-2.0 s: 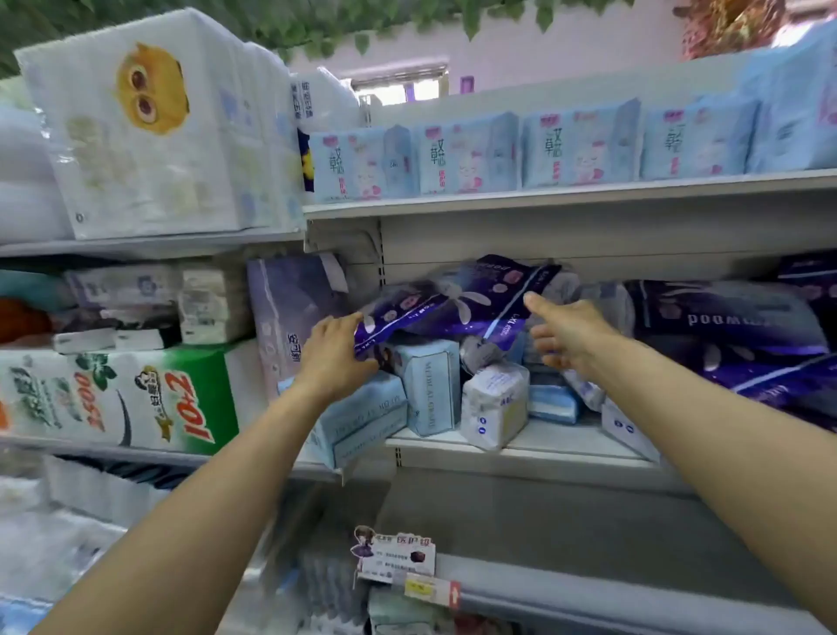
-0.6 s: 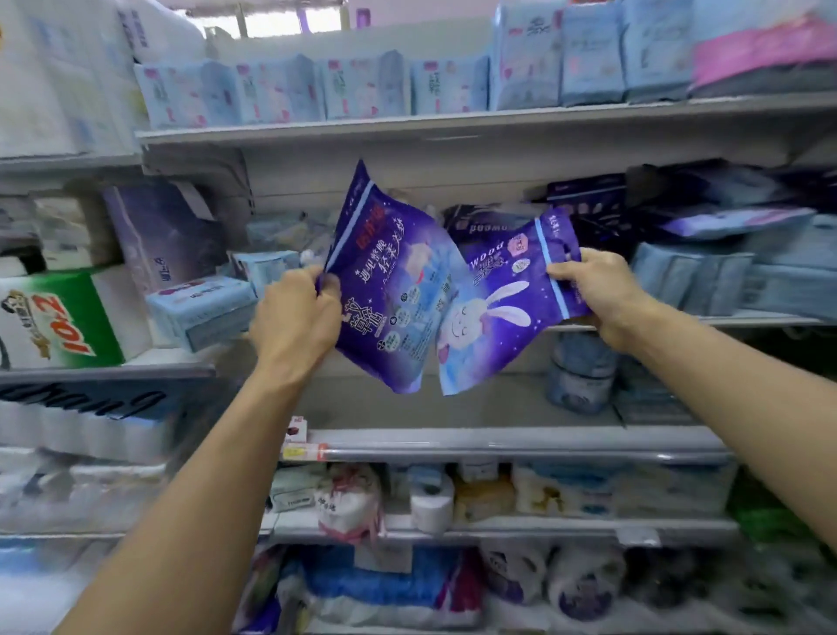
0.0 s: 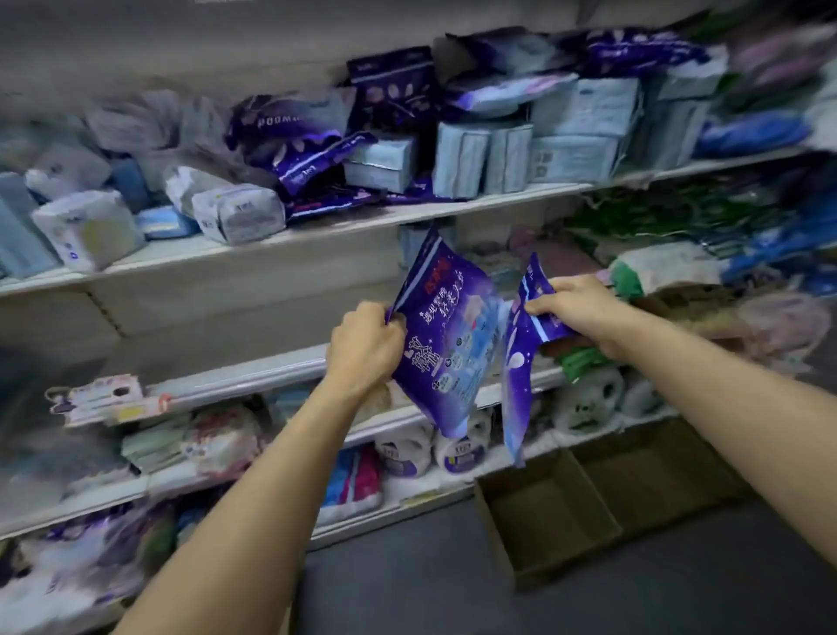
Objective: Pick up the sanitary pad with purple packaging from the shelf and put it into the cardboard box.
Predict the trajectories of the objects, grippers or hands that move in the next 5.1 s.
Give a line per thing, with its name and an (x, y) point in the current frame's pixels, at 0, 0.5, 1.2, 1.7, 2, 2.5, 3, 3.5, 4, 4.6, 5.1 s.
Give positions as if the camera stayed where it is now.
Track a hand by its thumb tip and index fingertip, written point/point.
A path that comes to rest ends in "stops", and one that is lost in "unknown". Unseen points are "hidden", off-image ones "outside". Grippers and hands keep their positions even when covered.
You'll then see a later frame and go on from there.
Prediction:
purple rabbit-print pad pack: (445, 334) (530, 379) (564, 504) (564, 504) (564, 504) (564, 504) (564, 504) (564, 504) (564, 504) (564, 504) hidden
purple rabbit-print pad pack: (526, 347) (593, 334) hidden hidden hidden hidden hidden hidden hidden hidden hidden
purple rabbit-print pad pack: (637, 47) (637, 47) (637, 47) (637, 47) (637, 47) (630, 42) (685, 27) (652, 114) (540, 311) (553, 443) (559, 509)
purple rabbit-print pad pack: (647, 63) (647, 63) (647, 63) (647, 63) (647, 63) (628, 79) (695, 90) (752, 128) (673, 299) (584, 438) (594, 499)
left hand: (395, 322)/(395, 342) (520, 336)/(524, 343) (548, 226)/(560, 219) (542, 99)/(558, 89) (598, 45)/(604, 28) (620, 36)/(592, 38) (668, 37)/(634, 35) (671, 115)/(680, 103) (597, 276)/(596, 272) (598, 366)/(594, 368) (556, 268)/(557, 271)
right hand: (526, 313)/(523, 310) (582, 329)/(581, 329) (597, 216)/(588, 221) (604, 91)/(595, 95) outside (682, 36)/(682, 46) (774, 7)/(784, 10) (829, 60)/outside (744, 240)/(772, 239) (626, 348)/(637, 354) (582, 261)/(579, 259)

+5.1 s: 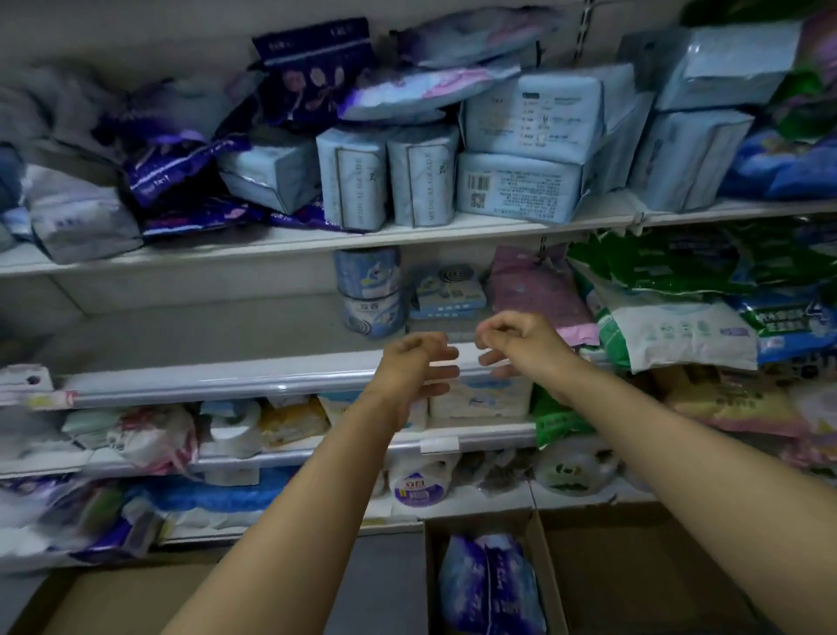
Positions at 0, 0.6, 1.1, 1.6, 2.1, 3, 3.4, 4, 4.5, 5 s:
purple rabbit-print pad pack: (421, 92) (421, 92) (413, 75) (383, 55) (280, 15) (474, 402) (500, 500) outside stops
purple rabbit-print pad pack: (473, 35) (473, 35) (442, 16) (405, 10) outside (557, 440) (537, 522) outside hidden hidden
left hand: (444, 339)/(451, 341) (348, 181)/(357, 172) (385, 122)/(376, 47) (335, 82)/(358, 49) (222, 58)/(237, 22) (458, 390)/(442, 388) (500, 488)/(476, 448) (392, 399)/(395, 381) (193, 257)/(207, 243) (79, 141)/(95, 151)
right hand: (484, 333)/(475, 332) (456, 170)/(443, 174) (479, 46)/(461, 7) (459, 1)/outside outside (566, 326)/(586, 337) (547, 415)/(554, 412) (449, 366)/(444, 373) (308, 241)/(300, 241) (177, 98)/(175, 94)

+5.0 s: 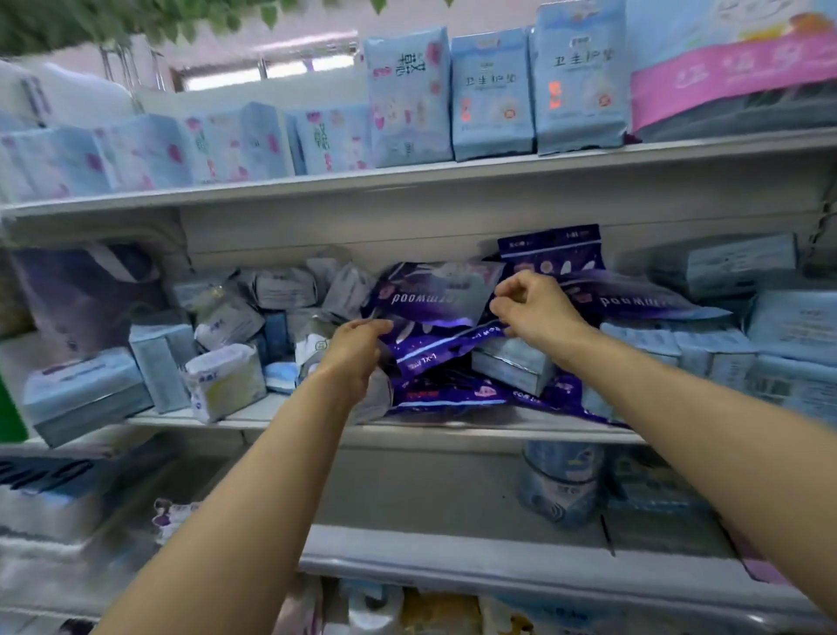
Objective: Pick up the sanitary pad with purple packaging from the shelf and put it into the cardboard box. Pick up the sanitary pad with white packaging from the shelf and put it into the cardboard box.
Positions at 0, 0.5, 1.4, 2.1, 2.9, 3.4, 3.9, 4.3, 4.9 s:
purple rabbit-print pad pack: (438, 347) (433, 337) (467, 377) outside outside outside hidden hidden hidden
purple rabbit-print pad pack: (434, 293) (431, 289) (499, 305) outside outside outside hidden hidden hidden
left hand: (391, 328)/(393, 334) (414, 300)/(416, 312) (450, 324)/(457, 327) (597, 634)/(600, 609) outside outside (478, 492)/(489, 485) (288, 403)/(296, 393) (231, 307)/(224, 290)
right hand: (491, 301)/(492, 299) (448, 270)/(517, 270) (551, 305)/(559, 295) outside outside outside (563, 482)/(560, 492) (374, 395)/(371, 388) (287, 299)/(291, 279)

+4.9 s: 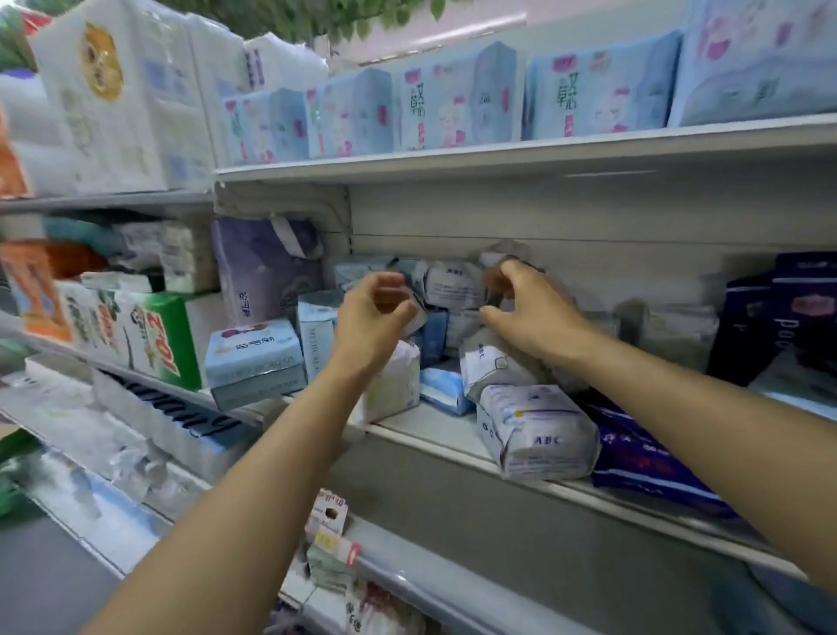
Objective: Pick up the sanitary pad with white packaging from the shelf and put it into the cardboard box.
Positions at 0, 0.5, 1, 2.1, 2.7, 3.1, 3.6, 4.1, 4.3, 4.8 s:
white ABC pad pack: (408, 314) (396, 309) (395, 300) hidden hidden hidden hidden hidden hidden hidden
white ABC pad pack: (452, 284) (438, 280) (431, 259) hidden hidden hidden hidden hidden hidden hidden
left hand: (413, 303)/(407, 282) (407, 335)/(391, 281) (404, 312)/(390, 262) unknown
right hand: (480, 303)/(483, 278) (443, 320)/(433, 252) (443, 283)/(440, 237) unknown

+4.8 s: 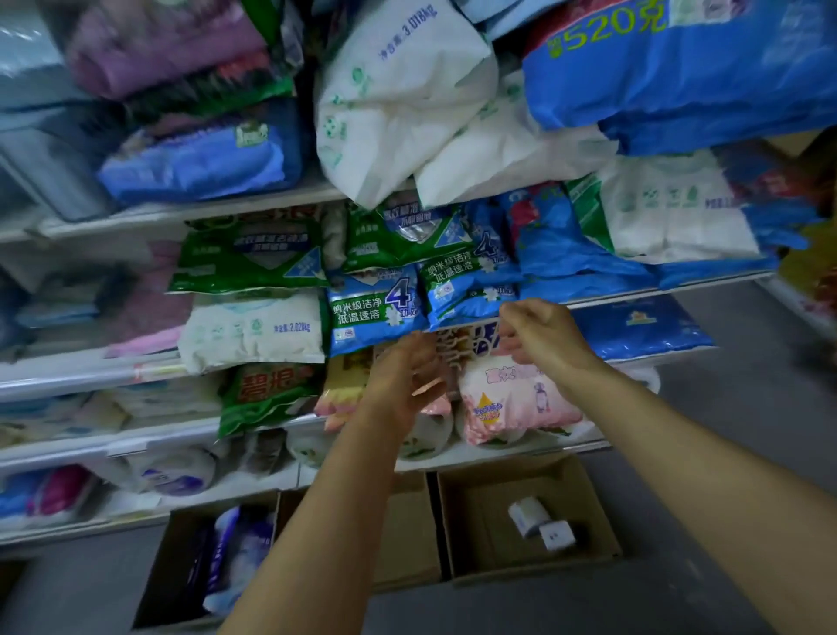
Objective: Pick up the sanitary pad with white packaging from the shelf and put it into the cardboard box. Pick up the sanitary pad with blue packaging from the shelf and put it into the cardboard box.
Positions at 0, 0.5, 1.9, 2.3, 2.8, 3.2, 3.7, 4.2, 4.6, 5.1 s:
light blue cartoon-girl pad pack: (33, 59) (33, 59) (11, 60) outside outside outside outside outside outside outside
left hand: (421, 338)/(434, 345) (146, 300)/(161, 306) outside outside outside outside outside outside outside outside
right hand: (501, 302)/(497, 317) (245, 254)/(250, 265) (52, 81)/outside (49, 67)/outside outside outside outside outside outside outside

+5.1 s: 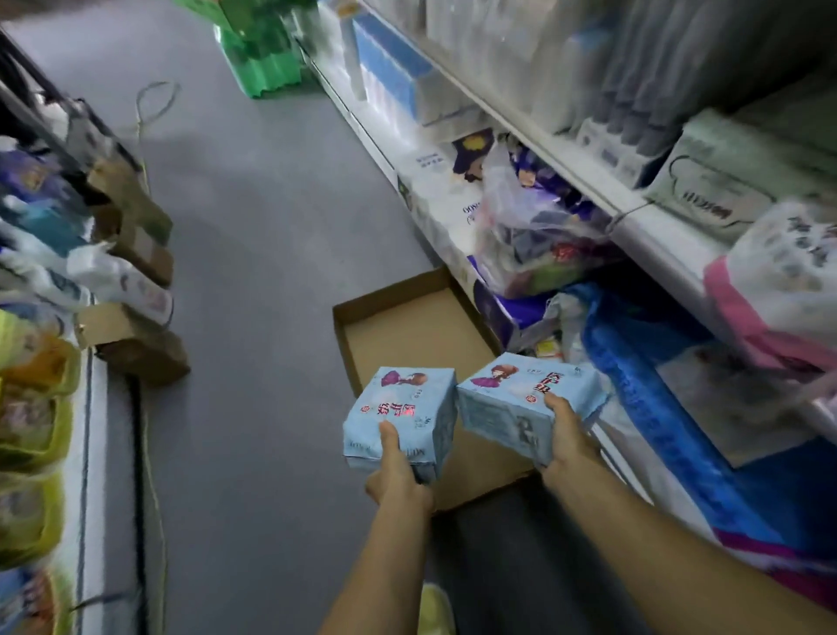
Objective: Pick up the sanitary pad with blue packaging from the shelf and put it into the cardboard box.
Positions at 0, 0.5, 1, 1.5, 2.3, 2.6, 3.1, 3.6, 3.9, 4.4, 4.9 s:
light blue cartoon-girl pad pack: (402, 419) (427, 458) (457, 508) (457, 508) hidden hidden hidden hidden hidden hidden hidden
light blue cartoon-girl pad pack: (530, 403) (492, 433) (507, 449) (507, 449) hidden hidden hidden hidden hidden hidden hidden
left hand: (388, 414)/(397, 435) (435, 465)/(434, 471) (435, 398)/(455, 399) unknown
right hand: (534, 390)/(539, 406) (498, 451)/(510, 451) (535, 385)/(521, 383) unknown

